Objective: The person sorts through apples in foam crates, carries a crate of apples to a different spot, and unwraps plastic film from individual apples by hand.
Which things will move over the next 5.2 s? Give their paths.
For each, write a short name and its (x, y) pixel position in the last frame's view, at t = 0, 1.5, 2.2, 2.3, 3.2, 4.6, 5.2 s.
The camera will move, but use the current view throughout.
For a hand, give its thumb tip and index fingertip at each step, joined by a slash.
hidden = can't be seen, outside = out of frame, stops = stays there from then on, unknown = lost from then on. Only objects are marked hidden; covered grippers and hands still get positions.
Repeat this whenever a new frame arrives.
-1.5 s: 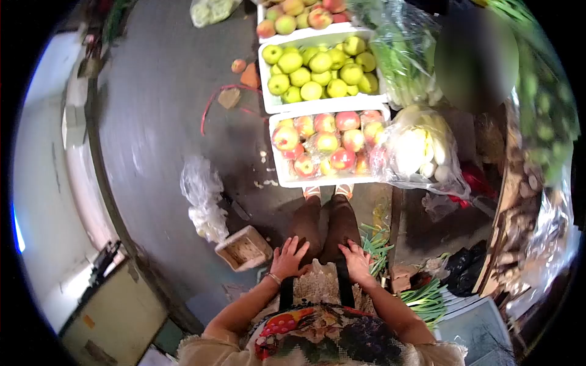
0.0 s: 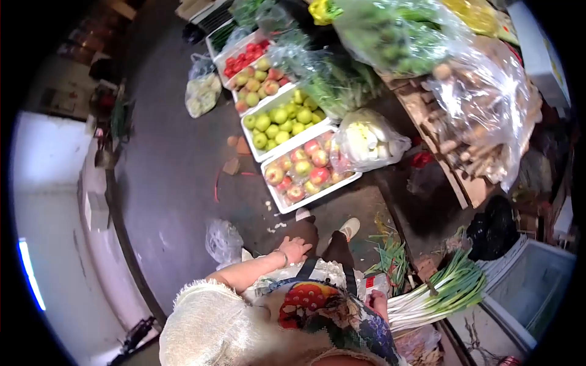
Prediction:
green apple: (279, 116) (279, 116) (274, 118) (269, 127) (263, 136) stops
green apple: (304, 115) (304, 115) (304, 115) (304, 115) (293, 114) (274, 124) (274, 124)
left hand: (304, 258)/(310, 246) (257, 213)/(263, 209) (260, 155)/(251, 147) (260, 153)/(251, 147) (259, 147)/(253, 145) stops
right hand: (375, 292)/(372, 296) (287, 165)/(293, 155) (273, 127)/(272, 109) (268, 136)/(266, 118) (287, 120)/(291, 105) (258, 114)/(263, 99) (296, 108)/(296, 95)

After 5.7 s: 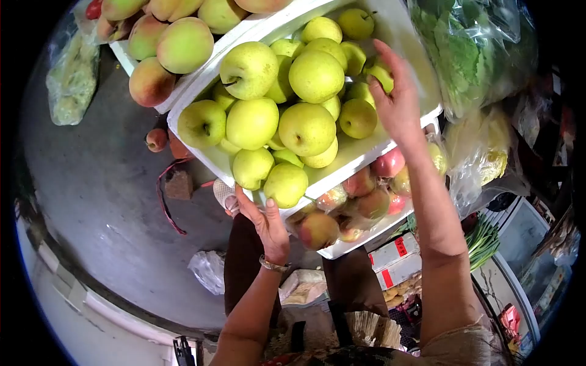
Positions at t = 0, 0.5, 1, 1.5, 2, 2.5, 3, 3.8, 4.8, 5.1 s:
green apple: (379, 75) (382, 77) (275, 171) (271, 173) (271, 173) (271, 173) (271, 173) (271, 173) (271, 173) (259, 176)
green apple: (356, 24) (356, 24) (356, 24) (356, 24) (356, 24) (360, 26) (357, 142) (352, 143) stops
green apple: (352, 58) (352, 58) (352, 58) (352, 58) (352, 58) (352, 58) (352, 58) (379, 78) (273, 116) (273, 116)
left hand: (267, 199)/(238, 183) (269, 199)/(238, 184) (262, 201)/(241, 182) (275, 208)/(241, 176) (277, 205)/(242, 179) (276, 204)/(247, 178) (266, 203)/(251, 180) unknown
right hand: (368, 81)/(378, 44) (392, 95)/(381, 61) (289, 205)/(270, 154) (347, 79)/(372, 48) (347, 26)/(376, 29) (356, 21)/(374, 27) (363, 168)/(374, 117) (368, 103)/(390, 55) (398, 197)/(402, 176) (367, 297)/(367, 282)

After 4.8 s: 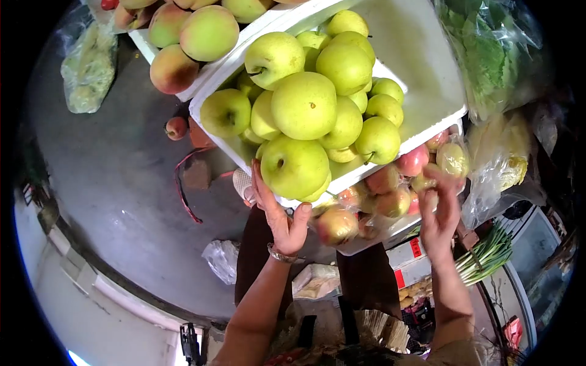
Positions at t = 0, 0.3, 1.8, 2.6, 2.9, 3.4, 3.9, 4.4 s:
green apple: (294, 166) (282, 167) (394, 58) (388, 58) stops
yellow-green apple: (348, 26) (348, 26) (348, 26) (360, 18) (394, 21) (403, 30) (319, 172) (290, 162)
left hand: (307, 204)/(258, 170) (309, 200)/(265, 174) (297, 184)/(259, 161) (296, 183)/(262, 159) (298, 182)/(264, 157) (297, 180)/(264, 156) (280, 191)/(259, 160) (286, 192)/(265, 162)
right hand: (421, 197)/(427, 175) (380, 297)/(382, 281) (387, 64)/(408, 49) (343, 18)/(373, 8) (393, 11)/(411, 20) (419, 27)/(404, 24) (313, 203)/(320, 148) (353, 227)/(362, 196)

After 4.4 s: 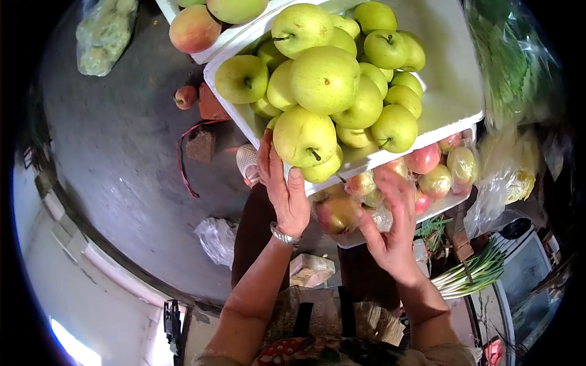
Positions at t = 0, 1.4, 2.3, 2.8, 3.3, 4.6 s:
yellow-green apple: (304, 136) (305, 127) (267, 124) (305, 133) (339, 170) hidden
left hand: (296, 166)/(276, 134) (307, 163)/(280, 123) (268, 150)/(253, 128) (303, 160)/(274, 113) (344, 197)/(338, 142) (207, 276)/(216, 250)
right hand: (361, 213)/(376, 180) (376, 281)/(376, 274) (367, 281)/(370, 271) (353, 277)/(357, 272) (317, 294)/(318, 290) (308, 322)/(319, 306)

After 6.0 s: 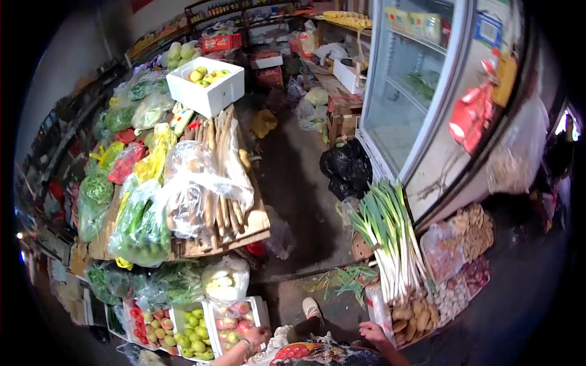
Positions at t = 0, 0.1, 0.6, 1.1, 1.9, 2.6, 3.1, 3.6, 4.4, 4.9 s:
white foam crate of red-yellow apples: (206, 85) (206, 85) (206, 85) (206, 85) (206, 85) (206, 85) (203, 85) (205, 97) (208, 85) (226, 99)
left hand: (270, 333)/(269, 329) (276, 308)/(273, 300) (276, 215)/(274, 202) (275, 211)/(272, 211) (254, 101)/(251, 104) (228, 80)/(218, 80) (229, 76)/(218, 78) (223, 79)/(219, 91) (230, 74)/(223, 83) (266, 84)/(265, 90)
right hand: (360, 331)/(358, 325) (356, 320)/(355, 315) (341, 231)/(342, 231) (347, 194)/(344, 194) (329, 137)/(330, 141) (287, 96)/(286, 98) (220, 54)/(217, 54) (184, 70)/(178, 73) (193, 51)/(189, 54) (204, 57)/(199, 60)

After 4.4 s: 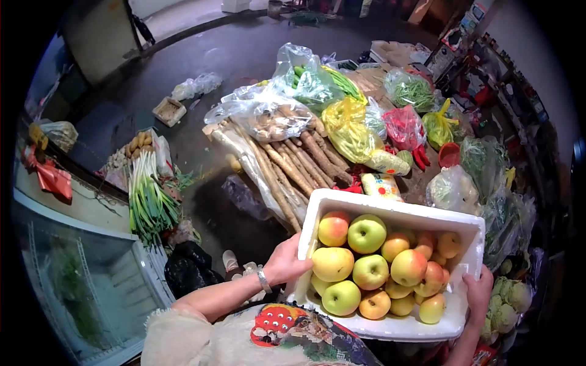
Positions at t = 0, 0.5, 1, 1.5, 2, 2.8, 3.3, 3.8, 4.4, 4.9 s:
white foam crate of red-yellow apples: (388, 267) (305, 230) (170, 209) (145, 187) (143, 137) (170, 86) (173, 84) (192, 77) (217, 101) (220, 103)
left hand: (312, 261)/(313, 236) (197, 216)/(198, 206) (122, 232)/(121, 226) (106, 229)/(106, 224) (102, 160)/(104, 156) (137, 90)/(140, 88) (147, 86)/(148, 85) (166, 78)/(168, 78) (196, 100)/(196, 100) (200, 103)/(198, 105)
right hand: (467, 277)/(469, 266) (390, 242)/(394, 226) (200, 171)/(202, 161) (167, 140)/(170, 133) (169, 101)/(174, 97) (195, 70)/(201, 68) (193, 76)/(197, 76) (212, 72)/(215, 72) (234, 86)/(237, 89) (239, 90)/(242, 89)

